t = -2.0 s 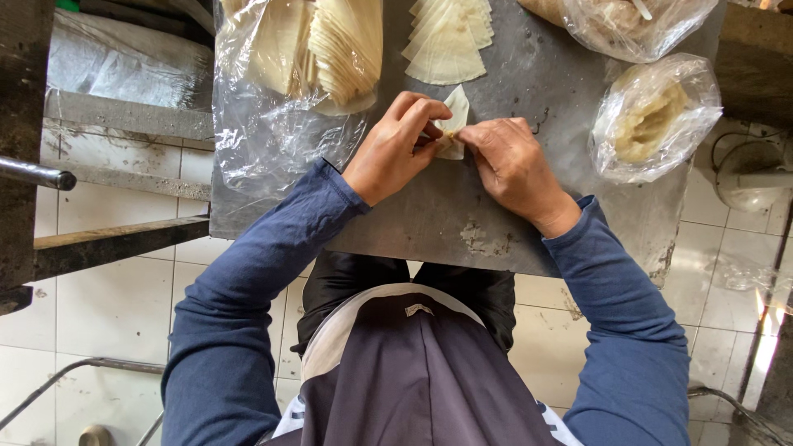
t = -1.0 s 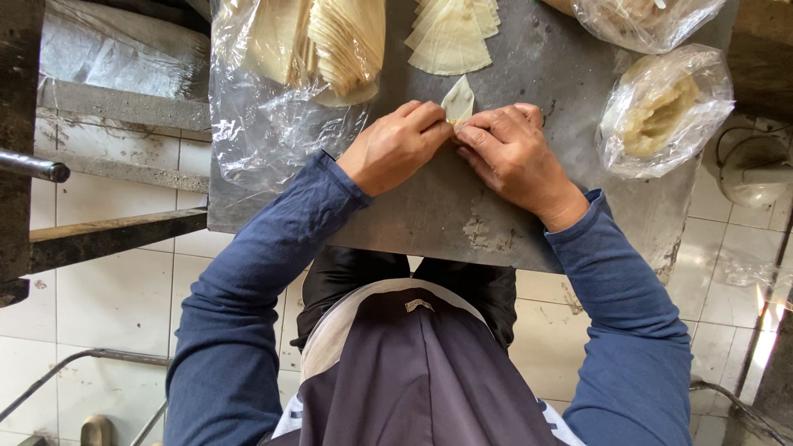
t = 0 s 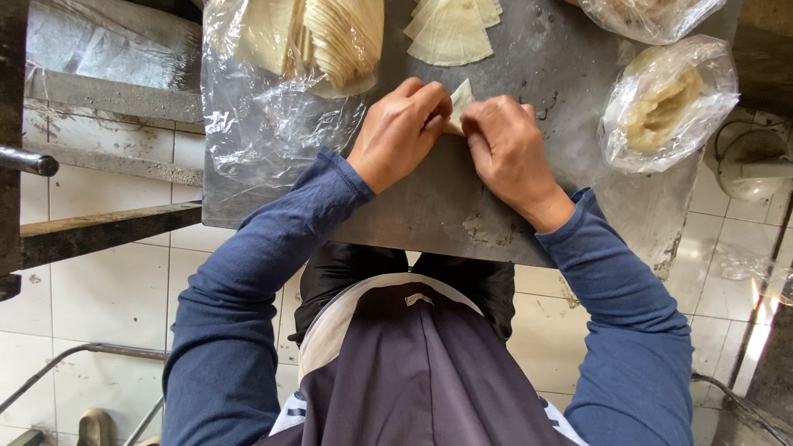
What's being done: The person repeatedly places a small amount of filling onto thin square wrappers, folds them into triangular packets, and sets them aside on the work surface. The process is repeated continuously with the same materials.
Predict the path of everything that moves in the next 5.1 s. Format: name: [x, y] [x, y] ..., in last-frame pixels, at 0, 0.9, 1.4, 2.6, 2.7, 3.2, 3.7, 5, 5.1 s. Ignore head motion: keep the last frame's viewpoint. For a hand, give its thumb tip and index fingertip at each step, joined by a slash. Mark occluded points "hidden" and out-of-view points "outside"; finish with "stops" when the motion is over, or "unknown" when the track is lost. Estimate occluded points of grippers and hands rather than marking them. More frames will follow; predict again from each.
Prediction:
thin triangular pastry wrapper: [458, 111] [459, 105] [460, 103] [453, 64] [461, 62] [760, 278] hidden hidden hidden
left hand: [439, 121]/[442, 108] [448, 111]/[439, 103] [445, 114]/[442, 102] [428, 71]/[429, 61] [428, 71]/[430, 64] [434, 88]/[438, 63] [436, 90]/[439, 69] [426, 95]/[428, 36] [427, 94]/[429, 37]
right hand: [465, 126]/[465, 115] [458, 123]/[459, 106] [467, 116]/[468, 103] [467, 70]/[468, 56] [471, 64]/[472, 53] [773, 280]/[750, 276] [671, 245]/[670, 224] [458, 37]/[462, 33] [459, 28]/[464, 24]

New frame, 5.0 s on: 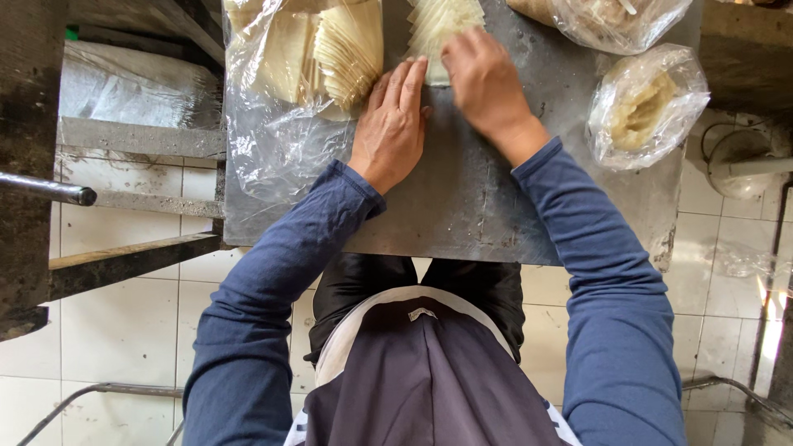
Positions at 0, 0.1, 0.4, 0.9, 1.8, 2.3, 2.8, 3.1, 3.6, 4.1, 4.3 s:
thin triangular pastry wrapper: [436, 67] [436, 67] [436, 56] [460, 19] [459, 110] [466, 122] stops
small white plastic spoon: [628, 6] [628, 6] [628, 6] [628, 6] [628, 6] outside [627, 2] [625, 4] outside outside [662, 6]
left hand: [420, 110]/[419, 58] [421, 110]/[420, 59] [415, 109]/[421, 84] [420, 110]/[424, 80] [438, 113]/[427, 93] [441, 128]/[433, 113] [440, 130]/[434, 116] [441, 132]/[435, 116] [438, 133]/[434, 119] stops
right hand: [445, 57]/[449, 54] [446, 50]/[450, 46] [446, 78]/[447, 70] outside [461, 141]/[456, 128] [646, 5]/outside outside [649, 6]/[638, 4] [649, 4]/[642, 1] outside [673, 13]/[670, 9]

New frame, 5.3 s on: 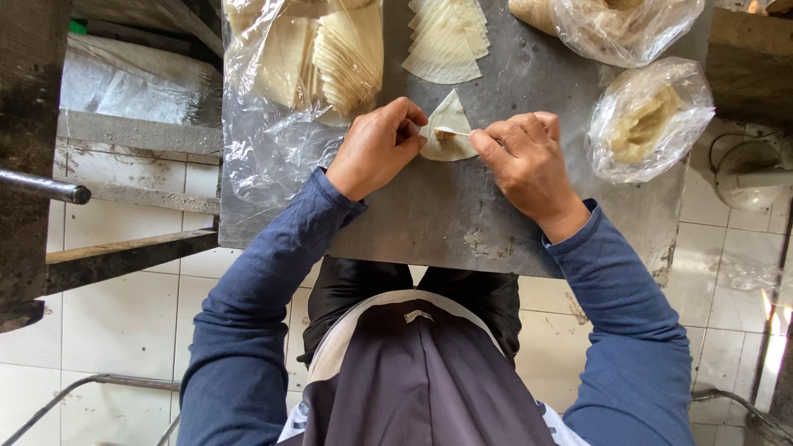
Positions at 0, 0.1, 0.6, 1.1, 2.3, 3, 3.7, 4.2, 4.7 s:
small white plastic spoon: [455, 133] [454, 133] [458, 128] [456, 132] [628, 12] [628, 12] [628, 12] hidden hidden
left hand: [421, 140]/[418, 122] [421, 140]/[418, 122] [420, 141]/[418, 120] [419, 141]/[415, 121] [426, 140]/[424, 118] [429, 143]/[433, 127] [430, 159]/[439, 137] [433, 157]/[436, 135] [434, 143]/[436, 131]
right hand: [483, 146]/[474, 136] [483, 148]/[474, 138] [486, 140]/[478, 131] [483, 143]/[476, 134] [477, 153]/[471, 144] [461, 146]/[454, 132] [452, 164]/[451, 148] [450, 152]/[447, 139] [454, 147]/[452, 139]

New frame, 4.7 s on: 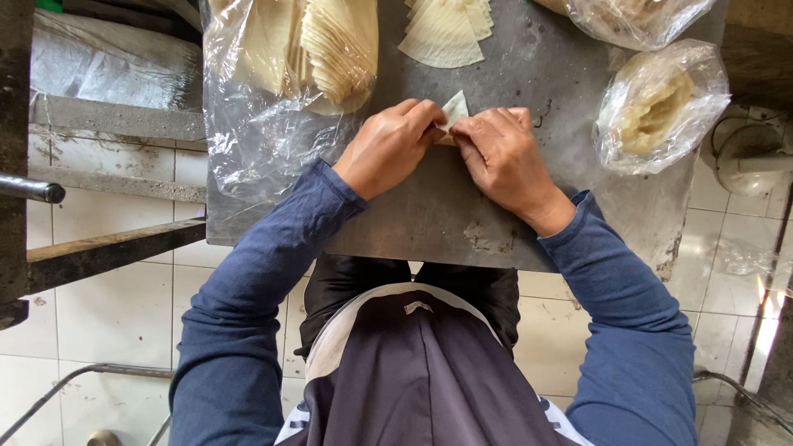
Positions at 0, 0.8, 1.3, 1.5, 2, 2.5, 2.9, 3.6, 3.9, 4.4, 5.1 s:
thin triangular pastry wrapper: [452, 119] [453, 118] [452, 111] [453, 109] [450, 108] [450, 123] [450, 111] [687, 170] hidden hidden hidden
left hand: [436, 134]/[438, 122] [436, 135]/[435, 124] [434, 123]/[432, 115] [436, 119]/[431, 111] [432, 112]/[430, 104] [436, 129]/[430, 121] [435, 118]/[438, 102] [437, 109]/[436, 94] [443, 113]/[439, 101] [421, 105]/[418, 93] [411, 106]/[412, 76]
right hand: [457, 139]/[456, 131] [449, 142]/[454, 128] [448, 134]/[451, 124] [449, 131]/[452, 121] [451, 123]/[454, 112] [454, 136]/[455, 122] [443, 135]/[453, 81] [680, 193]/[703, 188] [664, 268]/[666, 273] [703, 264]/[701, 248] [441, 70]/[440, 57]

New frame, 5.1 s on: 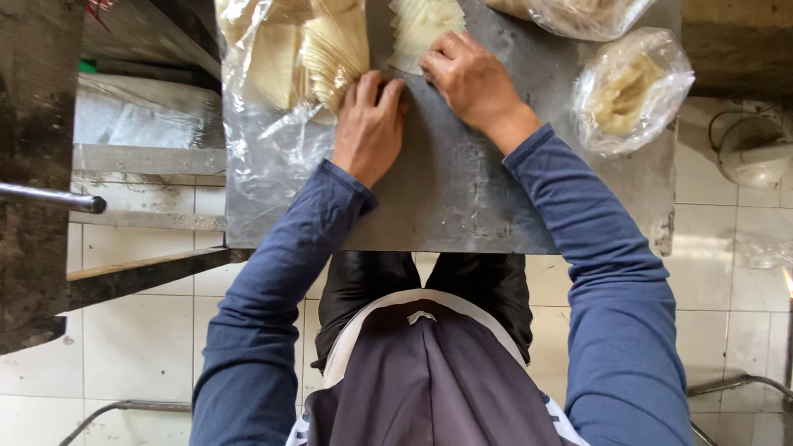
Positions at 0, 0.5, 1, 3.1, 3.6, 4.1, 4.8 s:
thin triangular pastry wrapper: [415, 52] [429, 32] [446, 9] [456, 119] [457, 116] [453, 118] [449, 120]
small white plastic spoon: hidden outside outside hidden hidden hidden [458, 114]
left hand: [400, 105]/[399, 78] [403, 106]/[398, 79] [413, 104]/[415, 79] [427, 128]/[418, 117] [426, 128]/[416, 118] [420, 128]/[412, 120] [418, 129]/[409, 120]

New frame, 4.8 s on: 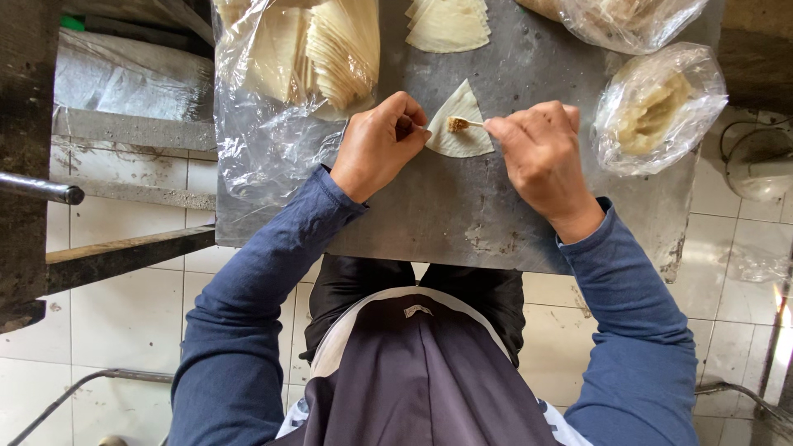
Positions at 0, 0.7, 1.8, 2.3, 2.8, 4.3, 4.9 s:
small white plastic spoon: [470, 123] [453, 130] outside hidden hidden hidden hidden
left hand: [426, 133]/[416, 123] [425, 134]/[417, 124] [434, 137]/[433, 122] [435, 142]/[438, 123] [435, 147]/[439, 135] [439, 152]/[443, 130] [444, 133]/[448, 116]
right hand: [498, 134]/[489, 125] [480, 148]/[473, 137] [484, 157]/[483, 143] [483, 157]/[486, 142] [481, 145]/[477, 134] [458, 152]/[457, 137] [468, 138]/[465, 123]

